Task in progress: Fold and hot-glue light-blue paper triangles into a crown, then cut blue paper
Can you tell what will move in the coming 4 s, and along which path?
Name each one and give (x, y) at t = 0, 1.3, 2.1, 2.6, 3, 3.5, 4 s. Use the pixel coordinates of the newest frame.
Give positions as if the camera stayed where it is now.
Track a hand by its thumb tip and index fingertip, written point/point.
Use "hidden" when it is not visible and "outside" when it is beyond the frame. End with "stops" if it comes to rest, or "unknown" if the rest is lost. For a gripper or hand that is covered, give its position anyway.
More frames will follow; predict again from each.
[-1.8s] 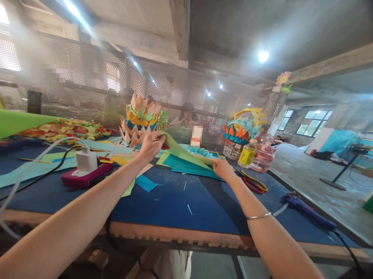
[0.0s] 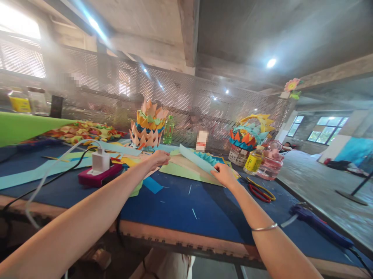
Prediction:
light-blue paper sheet: (198, 160) (200, 160) (201, 164) (198, 160) (202, 163) (200, 161) (213, 165)
large peach paper sheet: (185, 161) (194, 166) (191, 171) (190, 170) (190, 171) (193, 170) (194, 169)

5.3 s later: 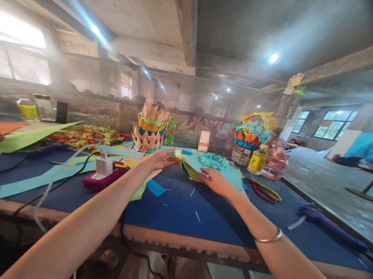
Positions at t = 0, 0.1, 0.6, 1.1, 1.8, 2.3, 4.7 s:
light-blue paper sheet: (216, 168) (215, 168) (222, 170) (220, 169) (221, 167) (221, 166) (226, 165)
large peach paper sheet: (195, 170) (194, 170) (198, 163) (204, 160) (203, 161) (197, 161) (207, 157)
light-green paper sheet: (189, 168) (187, 166) (187, 158) (191, 156) (190, 156) (188, 157) (192, 162)
left hand: (179, 150)/(180, 152) (181, 151)/(183, 154) (175, 151)/(171, 153) (170, 158)/(168, 157) (174, 158)/(172, 156) (180, 162)/(178, 157) (178, 165)/(178, 163)
right hand: (199, 176)/(198, 172) (196, 183)/(198, 173) (204, 174)/(203, 181) (206, 171)/(205, 177) (205, 171)/(204, 178) (206, 172)/(201, 175) (212, 167)/(208, 167)

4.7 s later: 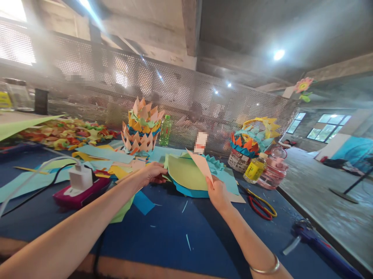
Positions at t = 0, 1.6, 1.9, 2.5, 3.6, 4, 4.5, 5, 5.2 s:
large blue paper sheet: (191, 190) (191, 173) (190, 172) (186, 177) (183, 178) (179, 169) (163, 145) (138, 107) (159, 122)
light-blue paper sheet: (223, 177) (219, 179) (217, 178) (214, 176) (210, 172) (213, 173) (219, 173) stops
large peach paper sheet: (203, 166) (203, 163) (202, 162) (195, 166) (213, 188) (210, 183) (206, 184) (199, 190) (199, 190)
light-green paper sheet: (186, 172) (191, 155) (190, 155) (181, 162) (180, 162) (188, 159) (183, 169) (177, 160) hidden
right hand: (208, 178)/(203, 177) (204, 177)/(209, 188) (203, 178)/(206, 189) (199, 180)/(202, 193) (201, 188)/(193, 179) (203, 183)/(197, 176) (199, 186)/(196, 176) (187, 196)/(192, 173) (213, 169)/(200, 164)

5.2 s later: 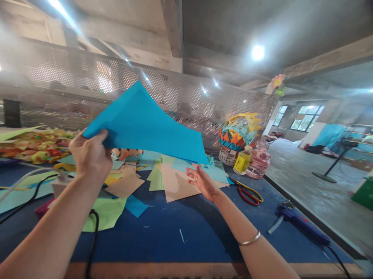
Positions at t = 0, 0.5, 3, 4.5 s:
large blue paper sheet: (143, 126) (184, 153) (192, 192) (194, 194)
small peach paper square: (125, 185) (125, 185) hidden (118, 188)
left hand: (112, 131)/(102, 133) (154, 154)/(151, 150) (166, 187)/(163, 183) (118, 234)/(132, 218)
right hand: (201, 166)/(190, 162) (208, 165)/(208, 161) (218, 189)/(220, 177) (120, 194)/(137, 178)

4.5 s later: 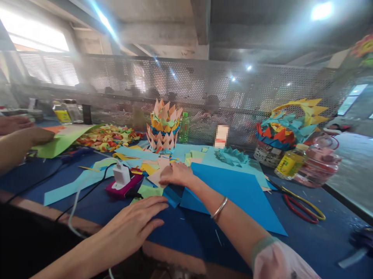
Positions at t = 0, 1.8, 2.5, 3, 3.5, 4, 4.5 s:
large blue paper sheet: (230, 194) (236, 188) (231, 188) (229, 187) stops
small peach paper square: (159, 177) (200, 194) (197, 193) stops
left hand: (161, 218)/(171, 206) (200, 176)/(194, 179) (202, 182)/(201, 179) unknown
right hand: (159, 182)/(171, 169) (211, 189)/(205, 183) (206, 188)/(204, 181) stops

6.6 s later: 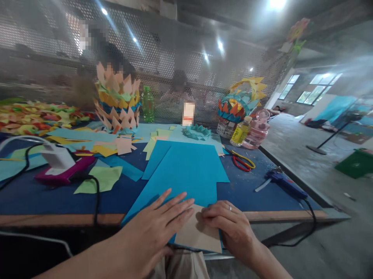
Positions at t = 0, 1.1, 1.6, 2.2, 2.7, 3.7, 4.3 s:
large blue paper sheet: (182, 184) (192, 171) (192, 169) (191, 170) (190, 169) stops
small peach paper square: (199, 229) hidden (198, 174) (201, 173) hidden hidden (205, 174)
left hand: (167, 248)/(197, 213) (184, 194)/(194, 202) (195, 184)/(186, 190) (198, 184)/(189, 186) (195, 186)/(186, 185) (189, 223)/(203, 194) (190, 223)/(202, 194)
right hand: (213, 220)/(205, 228) (220, 205)/(222, 210) (218, 196)/(221, 202) (217, 195)/(221, 178) (216, 194)/(221, 176) (216, 193)/(219, 177) (223, 174)/(219, 179)

